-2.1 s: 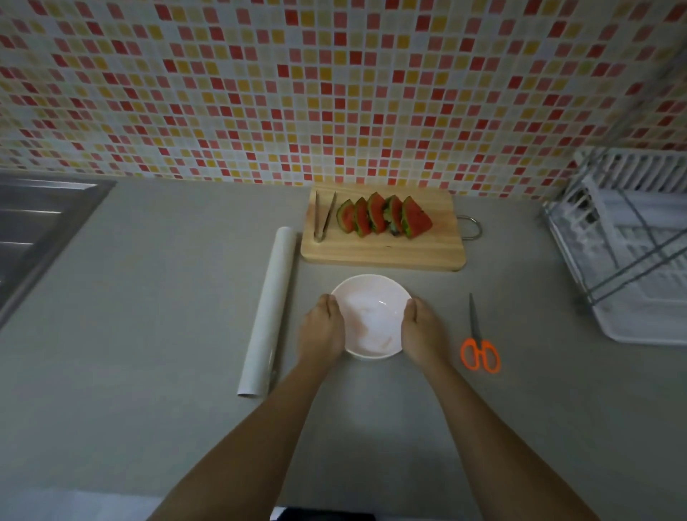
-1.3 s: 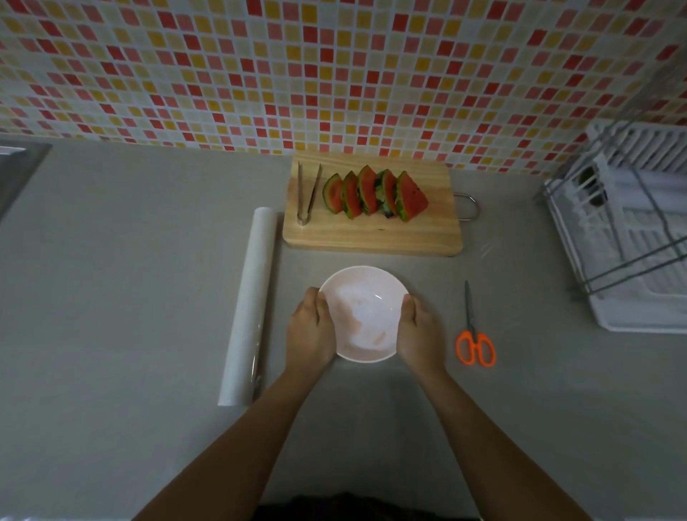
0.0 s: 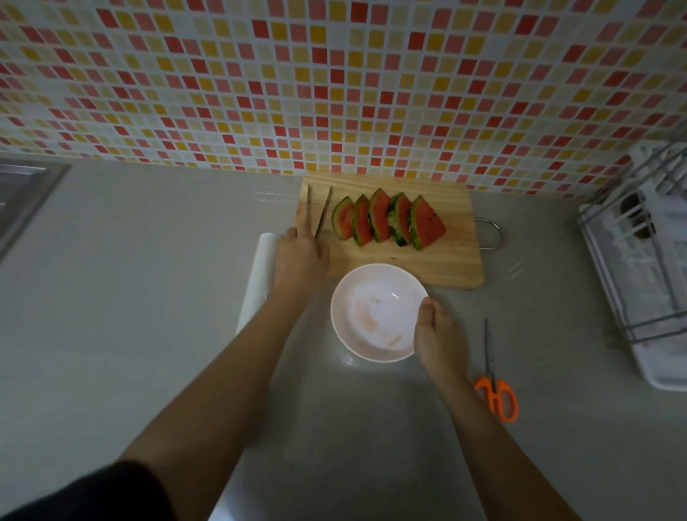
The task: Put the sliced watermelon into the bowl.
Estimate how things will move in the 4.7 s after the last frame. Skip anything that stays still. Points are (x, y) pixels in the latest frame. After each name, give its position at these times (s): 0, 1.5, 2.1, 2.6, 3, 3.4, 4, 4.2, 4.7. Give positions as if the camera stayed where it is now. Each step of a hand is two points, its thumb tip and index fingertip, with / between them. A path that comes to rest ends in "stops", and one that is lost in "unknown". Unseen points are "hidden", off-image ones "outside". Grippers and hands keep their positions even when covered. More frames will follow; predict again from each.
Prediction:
metal tongs: (317, 215) (395, 210) (392, 208) (364, 247) (397, 253) (399, 256) (382, 239) (329, 286) (347, 305)
watermelon slice: (425, 223) (425, 223) (436, 217) (440, 272) (440, 272) (444, 272) (438, 238) (385, 294) (386, 326)
left hand: (316, 240)/(306, 227) (383, 204)/(374, 211) (377, 214)/(374, 219) (343, 253)/(347, 263) (374, 244)/(367, 261) (379, 253)/(373, 258) (362, 241)/(357, 257) (304, 287)/(308, 298) (335, 288)/(318, 304)

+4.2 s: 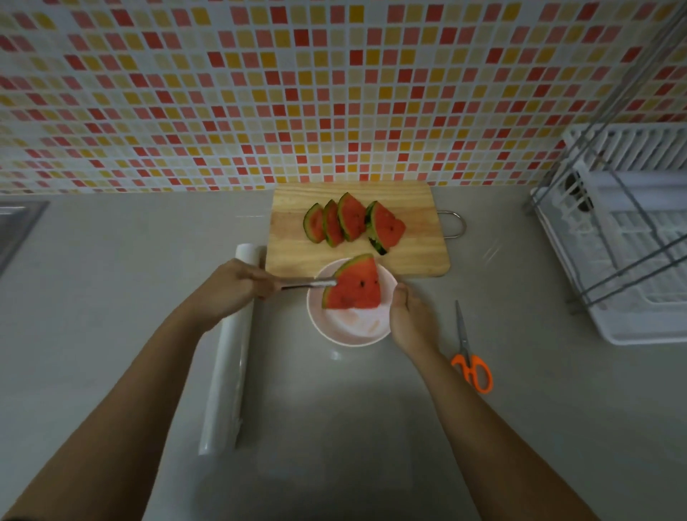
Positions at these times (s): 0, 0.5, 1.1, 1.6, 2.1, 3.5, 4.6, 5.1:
metal tongs: (303, 284) (320, 301) (362, 231) (311, 289) (319, 238) (317, 307) (312, 301) (310, 281)
watermelon slice: (355, 285) (358, 314) (349, 318) (349, 318) (349, 318) hidden hidden hidden
watermelon slice: (384, 227) (384, 227) (389, 225) (355, 306) (367, 311) hidden hidden hidden
watermelon slice: (352, 216) (352, 216) (352, 216) (352, 216) (352, 216) (362, 312) (341, 317) (341, 317)
watermelon slice: (332, 222) (332, 222) (332, 222) (332, 222) (332, 222) (332, 222) (351, 302) (368, 310)
left hand: (278, 286)/(282, 295) (306, 283)/(291, 299) (346, 236)/(345, 247) (289, 276)/(291, 285) (304, 232)/(283, 253) (298, 293)/(281, 303) (285, 291)/(283, 301) (293, 267)/(280, 281)

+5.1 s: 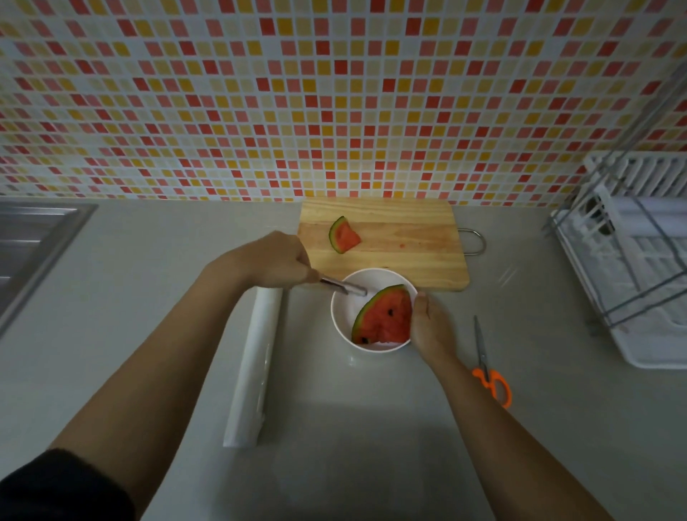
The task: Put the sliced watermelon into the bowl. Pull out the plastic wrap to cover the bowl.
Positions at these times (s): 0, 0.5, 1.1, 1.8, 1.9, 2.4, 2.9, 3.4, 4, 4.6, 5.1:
white bowl: (374, 310) (373, 309) (374, 310) (375, 310) (375, 310) (374, 309) (374, 309) (375, 307) (374, 357) (373, 354) (379, 368)
metal tongs: (339, 285) (328, 244) (316, 238) (349, 300) (337, 291) (331, 231) (325, 226) (325, 235) stops
watermelon slice: (343, 235) (344, 234) (343, 229) (363, 304) (360, 326) stops
roll of plastic wrap: (258, 347) (258, 347) (258, 347) (258, 347) (258, 347) (258, 347) (258, 347) (258, 347) (258, 347) (243, 373) (264, 331)
left hand: (323, 272)/(310, 285) (310, 242)/(309, 255) (303, 245)/(308, 243) (330, 305)/(328, 319) (322, 295)/(320, 316) (318, 241)/(318, 259) (326, 240)/(318, 246) (335, 275)/(346, 294) (327, 325)/(346, 334) (257, 315)/(258, 338) (290, 249)/(295, 254)
right hand: (425, 292)/(411, 303) (424, 293)/(409, 306) (425, 293)/(408, 307) (424, 293)/(407, 307) (424, 293)/(407, 308) (423, 293)/(406, 309) (423, 295)/(407, 308) (423, 293)/(407, 306) (422, 324)/(407, 331) (422, 324)/(409, 329) (424, 287)/(417, 274)

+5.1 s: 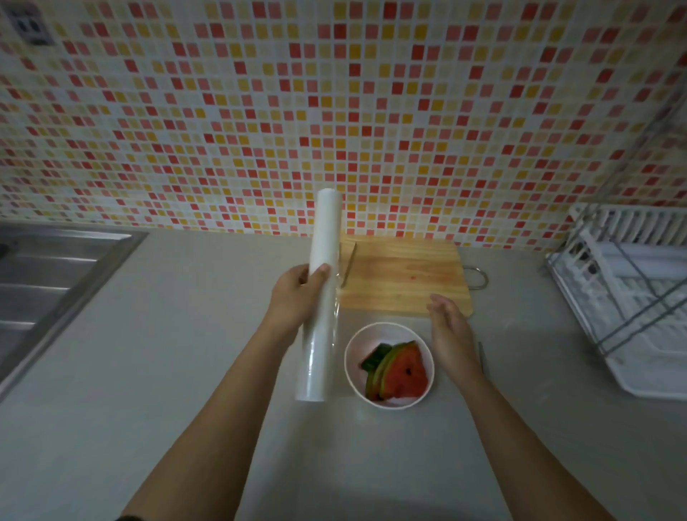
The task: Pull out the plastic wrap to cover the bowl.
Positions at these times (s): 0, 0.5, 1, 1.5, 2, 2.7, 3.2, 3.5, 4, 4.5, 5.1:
roll of plastic wrap: (321, 295) (400, 244) (411, 236) (410, 232) (403, 239) (409, 225) (406, 199) (409, 183) (410, 133) (407, 119) (411, 218)
left hand: (322, 264)/(325, 270) (409, 219)/(397, 207) (418, 212)/(408, 199) (421, 211)/(410, 196) (411, 217)/(402, 201) (420, 205)/(410, 190) (413, 183)/(409, 162) (413, 166)/(409, 150) (412, 124)/(413, 111) (408, 110)/(409, 104) (414, 191)/(422, 186)
right hand: (433, 305)/(427, 295) (438, 180)/(435, 174) (447, 167)/(444, 170) (459, 111)/(458, 107) (501, 40)/(488, 52) (468, 96)/(455, 110) (468, 116)/(429, 141) (472, 129)/(452, 149) (460, 187)/(441, 201) (424, 237)/(413, 255) (455, 171)/(419, 189)

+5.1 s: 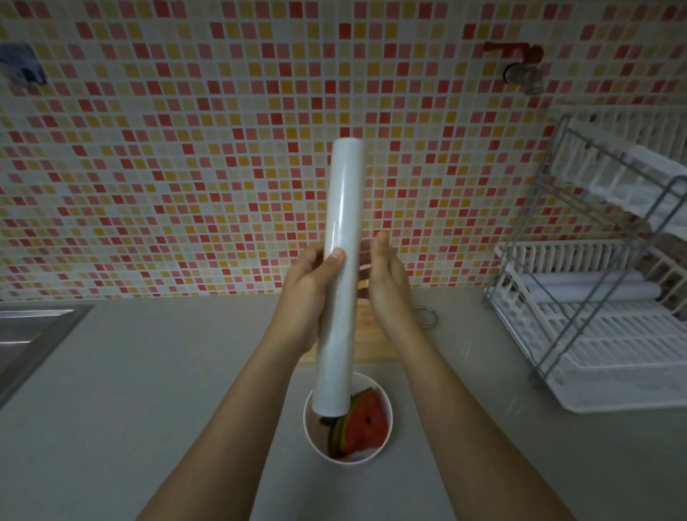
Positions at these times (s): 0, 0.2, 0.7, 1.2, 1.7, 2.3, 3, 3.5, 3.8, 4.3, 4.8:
roll of plastic wrap: (340, 277) (335, 308) (335, 341) (338, 392) (322, 410) (296, 414) (291, 421) stops
left hand: (342, 253)/(351, 247) (344, 269)/(344, 274) (331, 302)/(342, 310) (344, 353)/(345, 365) (335, 373)/(319, 383) (308, 373)/(294, 391) (297, 379)/(288, 355) (294, 379)/(284, 358) stops
right hand: (374, 234)/(349, 249) (374, 250)/(362, 270) (396, 286)/(390, 305) (419, 347)/(420, 368) (397, 372)/(397, 390) (393, 374)/(395, 393) (382, 382)/(383, 373) (392, 375)/(374, 382) (387, 385)/(384, 383) (408, 367)/(390, 364) (391, 371)/(372, 371)

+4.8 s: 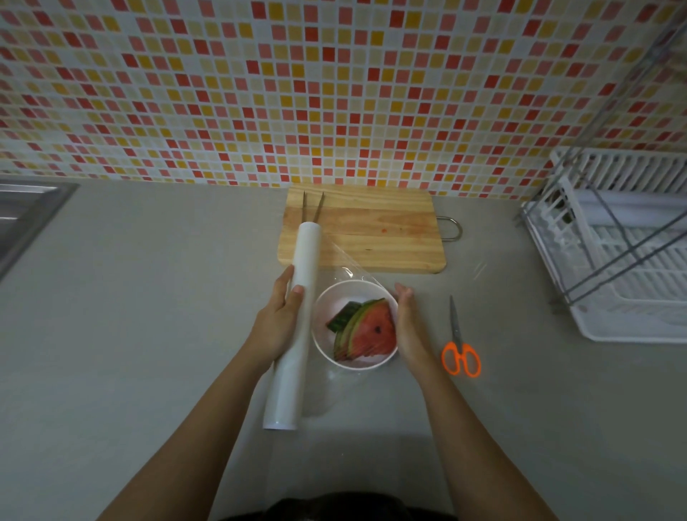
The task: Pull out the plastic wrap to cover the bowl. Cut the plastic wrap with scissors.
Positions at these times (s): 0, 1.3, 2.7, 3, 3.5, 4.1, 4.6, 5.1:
white bowl: (355, 324) (358, 320) (381, 289) stops
roll of plastic wrap: (295, 325) (298, 322) (317, 295) (317, 296) (318, 296) (318, 294) stops
orange-handled scissors: (458, 344) (458, 344) (458, 344) (458, 344) (450, 341) (417, 368) (323, 438) (310, 461)
left hand: (296, 283)/(289, 262) (307, 292)/(300, 295) (318, 320)/(319, 328) (318, 323)/(321, 329) (315, 321)/(316, 339) (315, 321)/(313, 343) stops
right hand: (408, 284)/(385, 281) (398, 288)/(381, 306) (419, 259)/(406, 272) (421, 258)/(407, 274) (457, 332)/(463, 328) (423, 359)/(423, 338) (321, 421)/(335, 410) (315, 420)/(324, 433)

